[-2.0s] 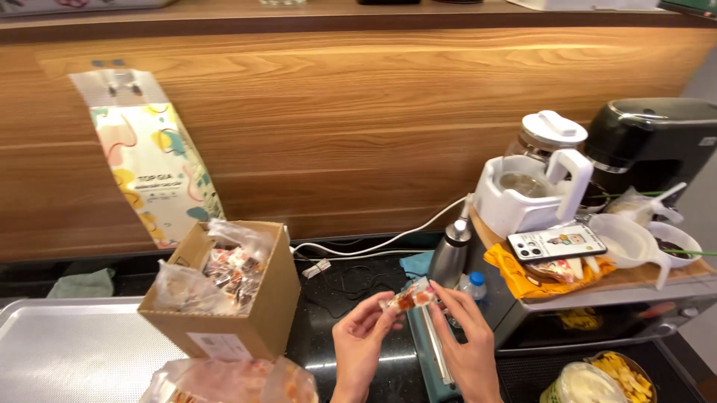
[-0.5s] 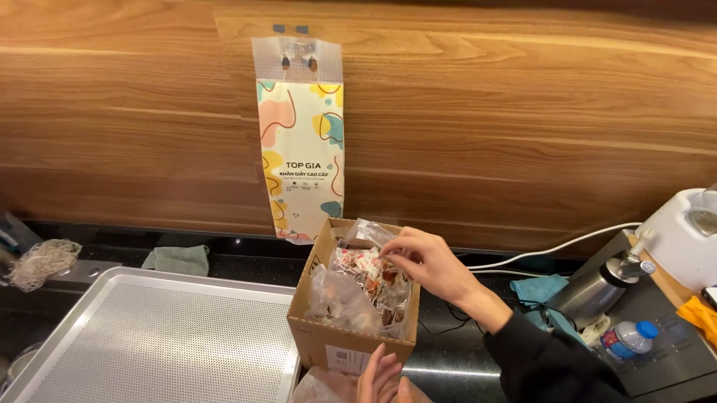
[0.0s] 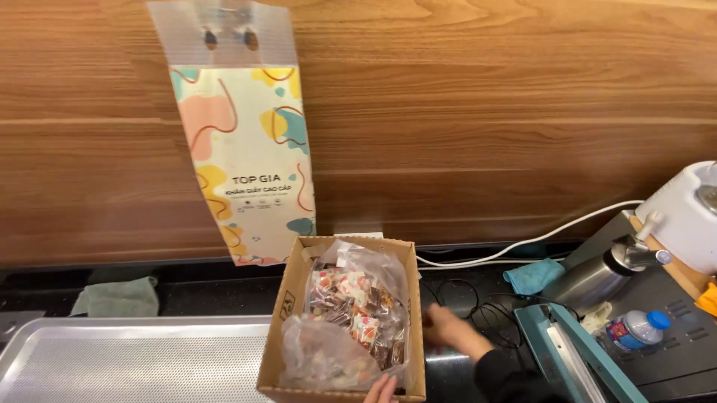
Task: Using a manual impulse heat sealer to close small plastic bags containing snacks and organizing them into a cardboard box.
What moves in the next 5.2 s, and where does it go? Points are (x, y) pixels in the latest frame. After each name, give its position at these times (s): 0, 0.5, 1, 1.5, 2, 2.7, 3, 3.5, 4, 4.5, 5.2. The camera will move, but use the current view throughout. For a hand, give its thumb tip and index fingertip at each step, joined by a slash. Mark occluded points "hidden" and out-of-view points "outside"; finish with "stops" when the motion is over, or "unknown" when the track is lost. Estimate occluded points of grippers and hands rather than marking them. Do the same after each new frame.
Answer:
small clear snack packet with orange print: hidden hidden outside outside outside outside outside outside (591, 398) (587, 392) (582, 390)
teal impulse heat sealer: (574, 358) (574, 358) (574, 358) (574, 358) (574, 358) (574, 358) (574, 358) (592, 385) (578, 384) stops
left hand: (395, 397)/(391, 375) outside/(400, 376) outside outside outside outside outside outside/(581, 402) (604, 398)/(559, 359) stops
right hand: (420, 321)/(420, 326) (411, 315)/(398, 297) outside outside outside outside outside outside outside/(636, 388) outside/(625, 393) outside/(622, 394)

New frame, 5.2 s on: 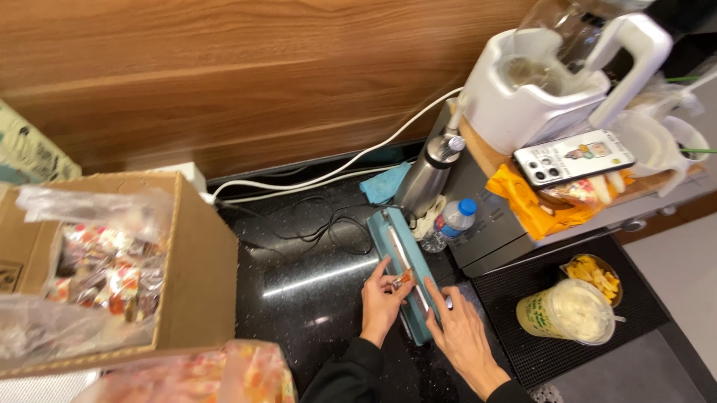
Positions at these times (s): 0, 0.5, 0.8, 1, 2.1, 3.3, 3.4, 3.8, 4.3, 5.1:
small clear snack packet with orange print: (400, 281) (400, 283) (401, 284) (403, 284) (413, 301) (477, 351) (480, 360) (503, 376) (490, 364) hidden
teal impulse heat sealer: (404, 273) (407, 274) (407, 275) (407, 275) outside stops
left hand: (415, 281)/(388, 256) (407, 278)/(390, 258) (402, 280)/(391, 263) (402, 280)/(391, 264) (400, 318)/(372, 277) (463, 356)/(427, 307) (467, 367)/(430, 316) (501, 391)/(477, 342) (489, 373)/(492, 347) outside
right hand: (431, 311)/(427, 278) (432, 312)/(426, 279) (431, 312)/(427, 281) (432, 311)/(427, 281) (450, 309)/(442, 280) (538, 358)/(546, 352) (535, 358)/(548, 360) (522, 360)/(540, 354) (519, 344)/(521, 333) (104, 248)/(82, 226)

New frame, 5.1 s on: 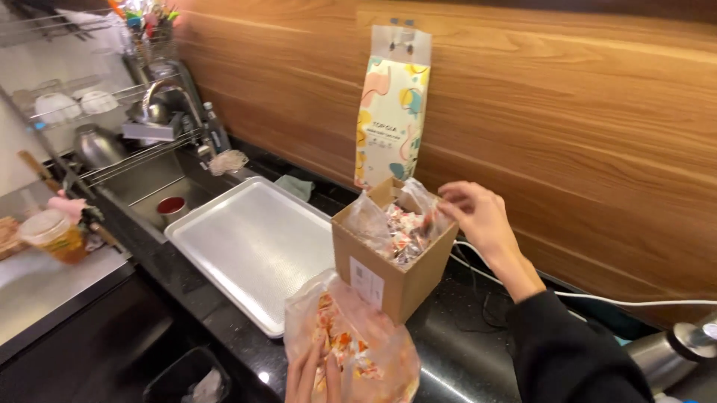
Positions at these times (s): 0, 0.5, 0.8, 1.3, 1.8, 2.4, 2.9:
clear plastic liner bag of sealed snacks: (398, 226) (398, 226) (398, 226) (398, 226) (400, 231) (404, 224) (437, 220)
left hand: (330, 357)/(323, 338) (391, 391)/(388, 389) outside/(612, 344) (597, 364)/(624, 326) (385, 226)/(345, 216) (361, 205)/(373, 209) (396, 185)/(402, 171)
right hand: (438, 206)/(438, 194) (471, 337)/(465, 359) (533, 330)/(501, 305) (630, 338)/(582, 272) (455, 208)/(454, 197) (443, 184)/(444, 206) (490, 180)/(489, 205)

